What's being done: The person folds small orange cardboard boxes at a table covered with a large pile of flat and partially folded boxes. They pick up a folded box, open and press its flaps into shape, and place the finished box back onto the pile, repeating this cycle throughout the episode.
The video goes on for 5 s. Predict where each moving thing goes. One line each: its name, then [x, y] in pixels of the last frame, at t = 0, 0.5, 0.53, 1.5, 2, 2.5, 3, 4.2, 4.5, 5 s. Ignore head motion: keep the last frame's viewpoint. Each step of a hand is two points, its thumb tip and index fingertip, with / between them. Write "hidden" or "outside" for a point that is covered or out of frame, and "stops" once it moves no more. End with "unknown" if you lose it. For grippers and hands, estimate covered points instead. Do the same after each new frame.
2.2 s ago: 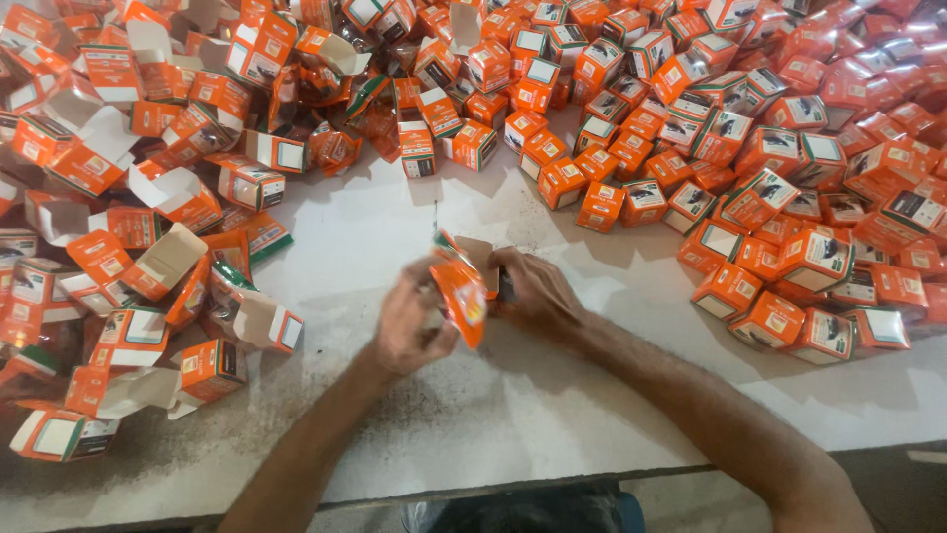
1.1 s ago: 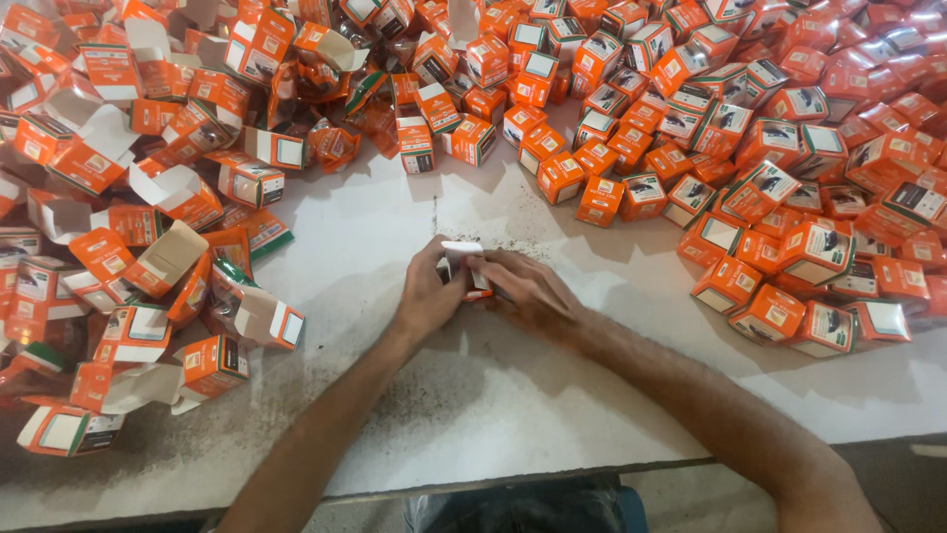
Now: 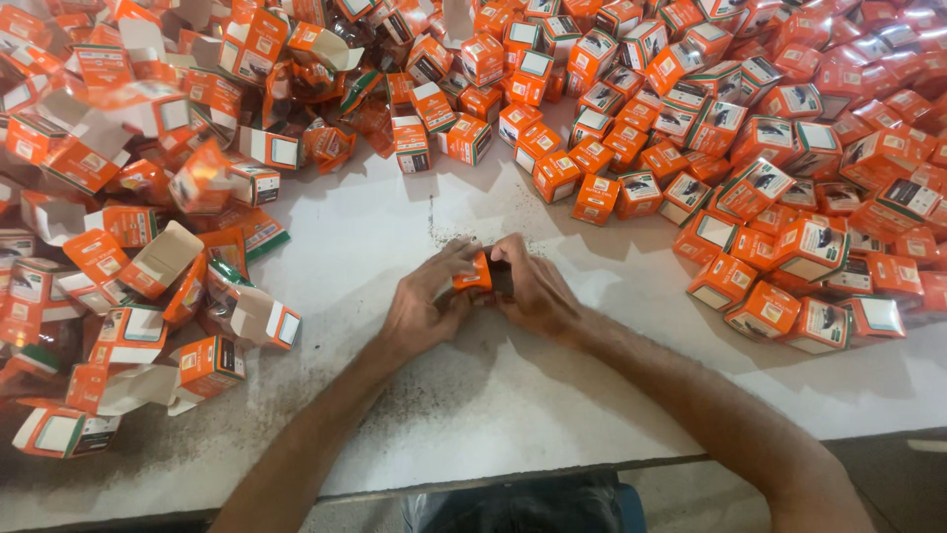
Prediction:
small orange cardboard box: [476, 274] [480, 277] [480, 279] [541, 200] stops
small orange cardboard box: [266, 320] [266, 320] [266, 320] [474, 269] [475, 273] [471, 275] [461, 274] [471, 281] [482, 282] [527, 243]
small orange cardboard box: hidden [258, 214] [258, 214] [258, 214] [258, 214] [258, 214] [258, 214] [258, 214] [258, 214] [295, 226]
orange plastic parts packet: [329, 147] [329, 147] [329, 147] [374, 210] [403, 250] [470, 285] [461, 277] hidden hidden hidden
left hand: [469, 294]/[472, 266] [468, 303]/[472, 292] [466, 307]/[472, 291] [342, 166]/[336, 99] [418, 259]/[406, 232] [462, 300]/[474, 268] [468, 272]/[463, 249] [465, 298]/[467, 277] [471, 304]/[464, 290] [343, 258]/[292, 230]
right hand: [490, 294]/[500, 252] [479, 298]/[487, 247] [479, 298]/[484, 248] [473, 294]/[479, 238] [476, 305]/[480, 271] [481, 306]/[471, 262] [470, 310]/[475, 254] [482, 305]/[498, 262] [483, 305]/[494, 258] [534, 222]/[538, 174]

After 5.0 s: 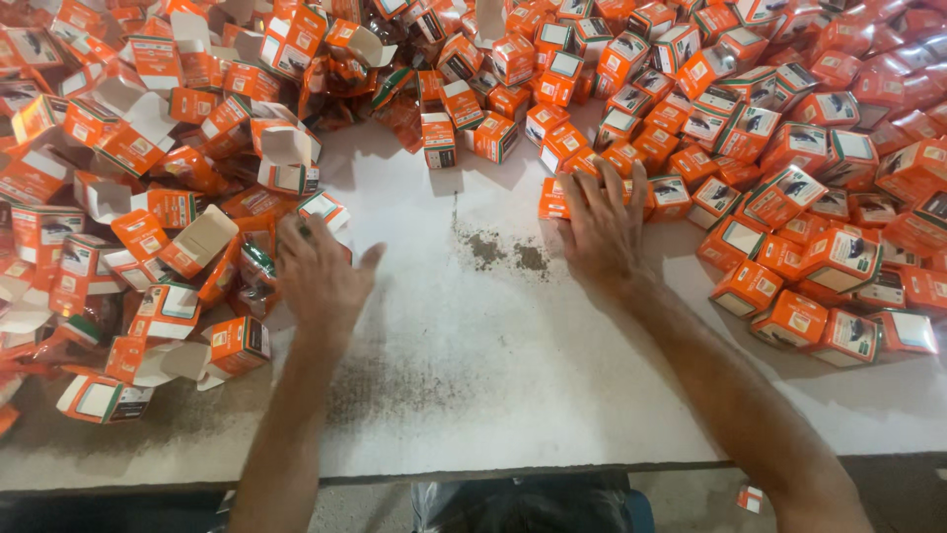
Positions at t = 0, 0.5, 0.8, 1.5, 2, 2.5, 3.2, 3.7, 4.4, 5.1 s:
small orange cardboard box: [547, 244] [593, 209] [593, 209] [593, 209] [593, 209] [593, 209] [593, 209] [593, 209] hidden hidden
small orange cardboard box: [324, 216] [496, 245] [497, 249] [503, 267] [494, 263] [489, 264] [497, 274] [495, 273] [523, 208] [594, 162]
small orange cardboard box: [438, 141] [438, 141] [438, 141] [438, 141] [438, 141] [438, 141] [438, 141] [438, 141] [438, 141] [455, 191]
orange plastic parts packet: [401, 121] [401, 121] [405, 125] [499, 265] [500, 262] hidden hidden hidden hidden hidden
left hand: [367, 250]/[320, 220] [402, 149]/[423, 116] [406, 143]/[418, 104] [488, 295]/[502, 257] [491, 261]/[492, 248] [485, 257]/[484, 249] [475, 277]/[490, 247] [486, 289]/[488, 273] [477, 209]/[470, 179] [464, 197]/[431, 174]
right hand: [557, 223]/[563, 175] [506, 282]/[505, 224] [505, 286]/[503, 218] [494, 297]/[504, 255] [495, 302]/[496, 256] [500, 298]/[499, 246] [498, 300]/[507, 269] [496, 301]/[520, 261] [534, 233]/[534, 194] [558, 208]/[565, 160]

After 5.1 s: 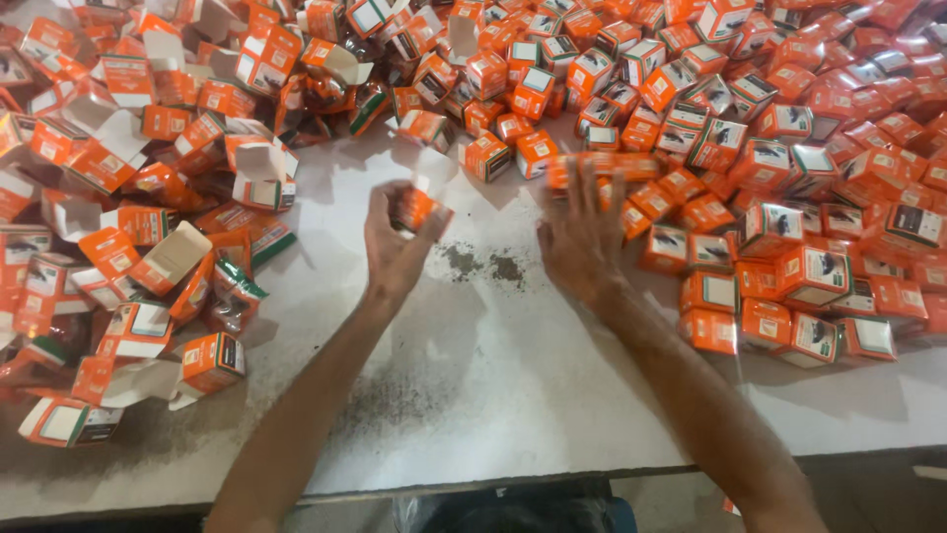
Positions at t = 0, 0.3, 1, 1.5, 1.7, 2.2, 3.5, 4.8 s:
small orange cardboard box: [423, 207] [498, 240] [490, 250] [489, 255] [488, 253] [497, 266] [494, 286] [473, 281]
orange plastic parts packet: hidden hidden [386, 152] [388, 197] [388, 197] [388, 197] [476, 281] hidden
left hand: [442, 210]/[409, 188] [472, 228]/[476, 216] [426, 179]/[404, 124] [353, 80]/[299, 54] [373, 94]/[328, 73] [404, 215]/[408, 197] [466, 308]/[466, 271] [475, 276]/[473, 270]
right hand: [534, 219]/[539, 173] [492, 250]/[502, 209] [483, 275]/[492, 231] [486, 283]/[493, 236] [483, 282]/[489, 231] [494, 294]/[498, 251] [491, 314]/[486, 276] [488, 310]/[486, 278]

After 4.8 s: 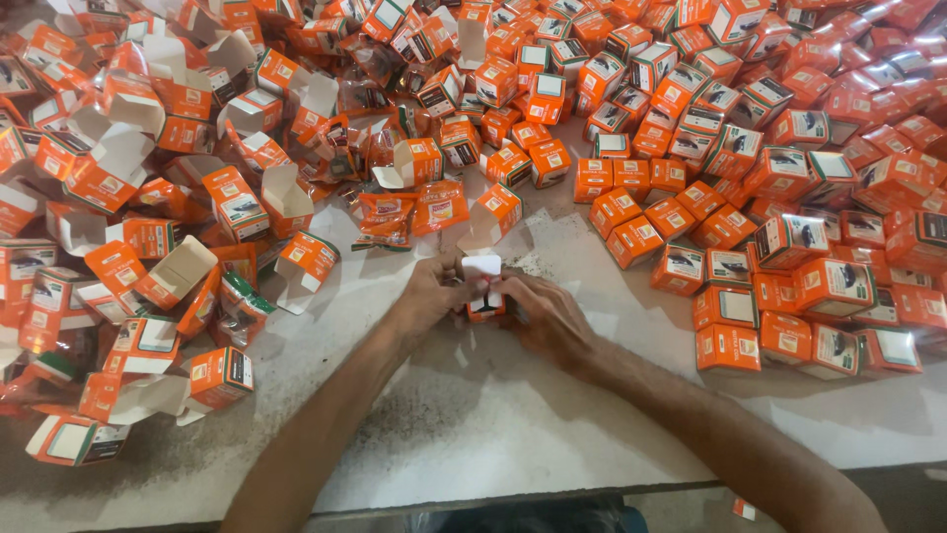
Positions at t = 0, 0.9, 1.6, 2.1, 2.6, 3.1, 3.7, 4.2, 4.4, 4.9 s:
small orange cardboard box: [482, 290] [499, 300] [592, 212] stops
small orange cardboard box: [496, 212] [496, 212] [510, 211] [509, 263] [500, 283] [499, 280] [487, 281] [489, 282] [497, 290] [506, 286]
orange plastic parts packet: [440, 207] [440, 207] [440, 207] [442, 202] [456, 270] [496, 290] hidden hidden hidden hidden
left hand: [484, 284]/[481, 278] [487, 315]/[482, 302] [515, 251]/[513, 198] [455, 219]/[458, 186] [453, 280]/[451, 259] [493, 303]/[493, 284] [492, 275]/[490, 267] [489, 280]/[486, 276] [484, 292]/[494, 266] [491, 297]/[487, 286]
right hand: [497, 319]/[496, 288] [493, 325]/[503, 265] [524, 274]/[552, 205] [513, 292]/[521, 229] [501, 314]/[511, 284] [500, 317]/[503, 283] [497, 314]/[496, 269] [494, 312]/[501, 278] [494, 315]/[509, 277] [503, 309]/[525, 267]

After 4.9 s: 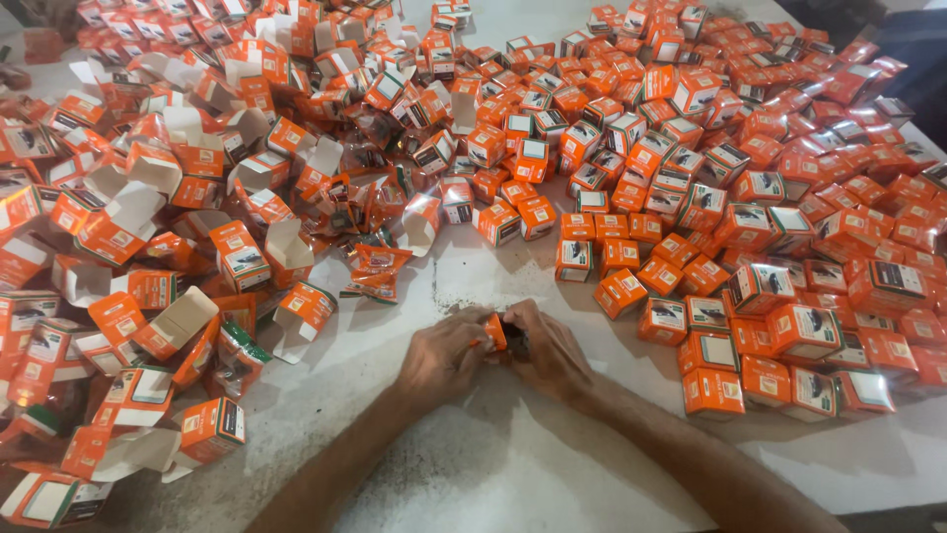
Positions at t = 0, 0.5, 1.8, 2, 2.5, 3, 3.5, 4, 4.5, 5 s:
small orange cardboard box: [499, 335] [539, 274] [568, 255] stops
small orange cardboard box: [420, 221] [420, 221] [489, 336] [492, 328] [488, 329] [478, 329] [476, 334] [492, 334] [533, 269] [530, 263]
small orange cardboard box: [302, 314] [302, 314] [302, 314] [302, 314] [302, 314] [302, 314] [302, 314] [302, 314] [295, 293] [491, 313]
orange plastic parts packet: [376, 269] [376, 269] [439, 308] [486, 336] [490, 331] hidden hidden hidden hidden hidden
left hand: [484, 345]/[481, 334] [466, 321]/[460, 302] [446, 326]/[434, 314] [488, 350]/[486, 339] [489, 335]/[488, 320] [477, 329]/[475, 325] [481, 335]/[475, 325] [482, 348]/[480, 335] [364, 312]/[320, 274] [423, 271]/[419, 247]
right hand: [496, 357]/[516, 316] [543, 301]/[542, 283] [489, 367]/[496, 331] [495, 364]/[495, 328] [487, 366]/[491, 331] [488, 363]/[481, 320] [486, 361]/[489, 328] [500, 357]/[510, 318] [526, 305]/[543, 253] [492, 342]/[495, 298]

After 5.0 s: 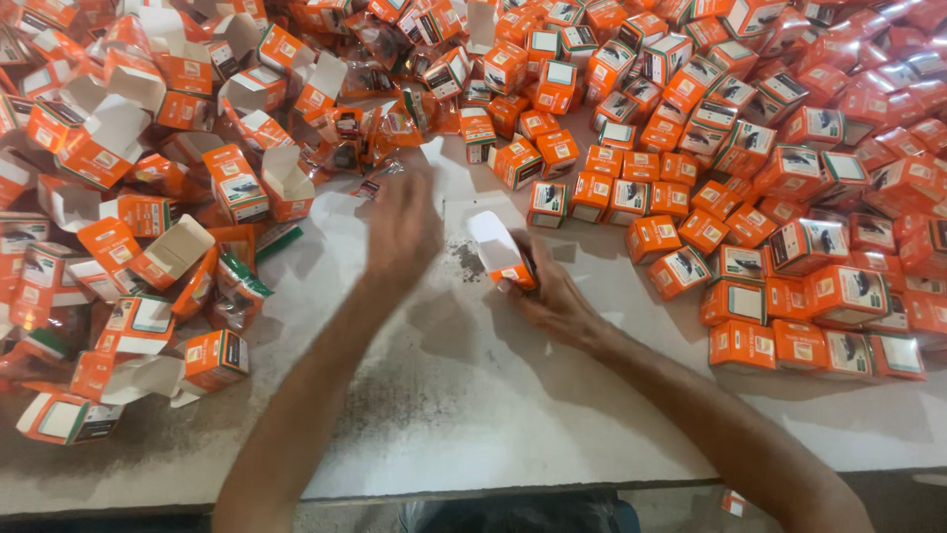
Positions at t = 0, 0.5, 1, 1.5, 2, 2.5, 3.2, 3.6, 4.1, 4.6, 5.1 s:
small orange cardboard box: [503, 255] [490, 280] [502, 281] [498, 277] [484, 272] [478, 275] [487, 279] [478, 276] [548, 204] [555, 210] [555, 210]
small orange cardboard box: [287, 182] [287, 182] [287, 182] [287, 182] [287, 182] [287, 182] [287, 182] [287, 182] [304, 180] [485, 263] [486, 273]
orange plastic parts packet: [385, 179] [434, 238] [487, 275] [491, 274] [482, 281] hidden hidden hidden hidden hidden hidden
orange plastic parts packet: [340, 145] [340, 145] [340, 145] [340, 145] [340, 145] [340, 145] [340, 145] [340, 145] [340, 145] [346, 141] [440, 250]
left hand: [433, 208]/[428, 181] [439, 262]/[433, 233] [489, 300]/[494, 270] [485, 298]/[484, 262] [486, 284]/[465, 249] [459, 276]/[481, 259] [479, 295]/[481, 274] [484, 311]/[479, 289] [320, 195]/[303, 179] [371, 153]/[341, 111] [436, 267]/[422, 236]
right hand: [502, 285]/[507, 239] [496, 316]/[495, 277] [509, 311]/[496, 274] [500, 312]/[502, 246] [500, 312]/[507, 238] [501, 303]/[489, 263] [493, 304]/[511, 265] [487, 303]/[477, 243] [532, 263]/[528, 199] [493, 297]/[493, 246] [491, 308]/[494, 261]

